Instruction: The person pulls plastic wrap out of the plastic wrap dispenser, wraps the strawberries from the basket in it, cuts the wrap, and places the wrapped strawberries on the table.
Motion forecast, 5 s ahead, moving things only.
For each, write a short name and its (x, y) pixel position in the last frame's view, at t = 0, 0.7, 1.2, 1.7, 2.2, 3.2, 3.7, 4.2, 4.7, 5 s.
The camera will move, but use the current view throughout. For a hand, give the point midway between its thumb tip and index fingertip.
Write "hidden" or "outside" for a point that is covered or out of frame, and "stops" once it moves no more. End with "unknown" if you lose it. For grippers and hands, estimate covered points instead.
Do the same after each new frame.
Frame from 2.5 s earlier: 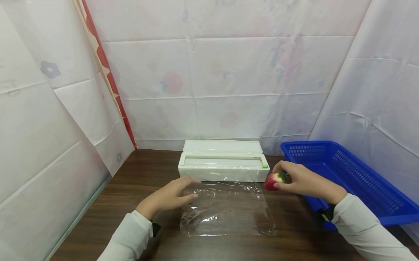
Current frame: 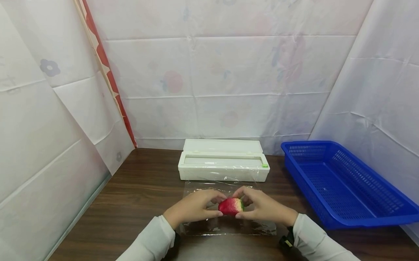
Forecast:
red strawberry: (231, 207) (230, 215) (229, 219) stops
left hand: (220, 207) (219, 216) (218, 220) (218, 220) (216, 220) (205, 239) (206, 235) (207, 233) (207, 230) (211, 223)
right hand: (229, 209) (229, 216) (228, 220) (227, 220) (230, 218) (246, 235) (244, 234) (244, 231) (243, 229) (243, 223)

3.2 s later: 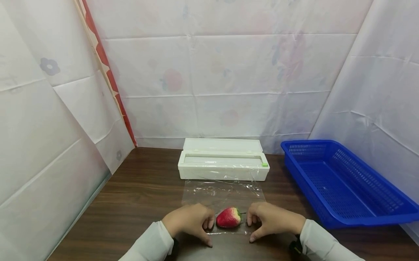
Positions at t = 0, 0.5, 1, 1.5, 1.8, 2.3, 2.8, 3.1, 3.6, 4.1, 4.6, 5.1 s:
red strawberry: (228, 217) (228, 217) (228, 217) (228, 217) (228, 217) (230, 215) (230, 216) (229, 214) (228, 209) stops
left hand: (204, 238) (206, 234) (207, 232) (207, 229) (211, 222) (212, 218) (211, 214) (211, 213) (210, 208) (207, 208) (217, 203) (223, 211)
right hand: (245, 234) (244, 233) (243, 230) (243, 228) (242, 222) (236, 215) (236, 213) (237, 211) (237, 205) stops

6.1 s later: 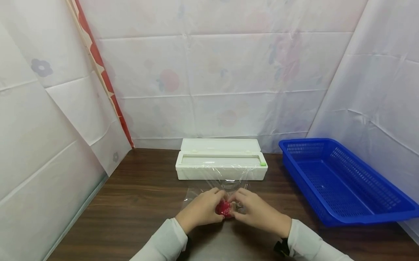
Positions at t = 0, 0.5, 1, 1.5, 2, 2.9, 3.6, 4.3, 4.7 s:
red strawberry: (225, 208) (226, 209) (226, 204) (225, 202) (223, 200) (225, 199) (222, 192) (223, 189) (221, 188)
clear plastic wrap sheet: (225, 189) (225, 188) (224, 188) (223, 187) (221, 186) (221, 185) (222, 181) stops
left hand: (220, 210) (221, 209) (221, 205) (215, 202) (208, 196) (218, 199) (217, 193) (217, 191) (216, 189)
right hand: (225, 209) (224, 211) (224, 207) (222, 201) (221, 197) (222, 192) (223, 190) (221, 190) (219, 188)

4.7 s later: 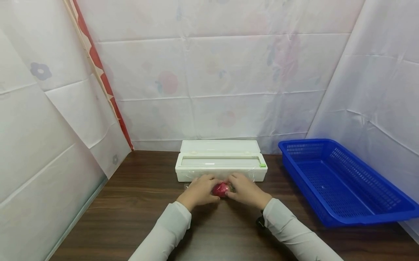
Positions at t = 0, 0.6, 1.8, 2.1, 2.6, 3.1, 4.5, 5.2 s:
clear plastic wrap sheet: (221, 180) (221, 180) (207, 189) stops
left hand: (216, 191) (216, 189) (189, 167) (176, 159) (173, 161) stops
right hand: (219, 189) (218, 186) (218, 184) (218, 183) (221, 182) (224, 183) (252, 165) (254, 168)

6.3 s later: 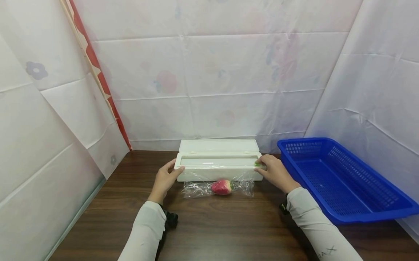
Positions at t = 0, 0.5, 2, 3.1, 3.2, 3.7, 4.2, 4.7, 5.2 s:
green slide cutter tab: (257, 165) (255, 164) (249, 164) (249, 164) (249, 164) (248, 165) (246, 165) (243, 164) (241, 164)
right hand: (251, 168) (249, 168) (246, 167) (240, 167) (240, 167) (240, 168) stops

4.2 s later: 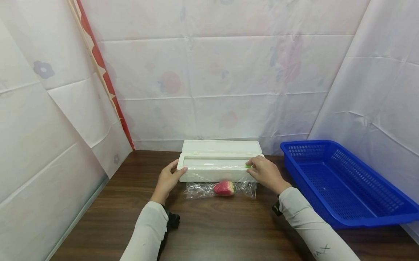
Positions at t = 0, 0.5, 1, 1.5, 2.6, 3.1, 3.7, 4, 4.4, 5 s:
green slide cutter tab: (249, 166) (246, 166) (244, 166) (241, 166) (241, 166) (241, 166) (241, 166) (239, 166) (237, 166) (235, 166)
right hand: (242, 169) (241, 169) (239, 169) (238, 168) (236, 166) (233, 168) stops

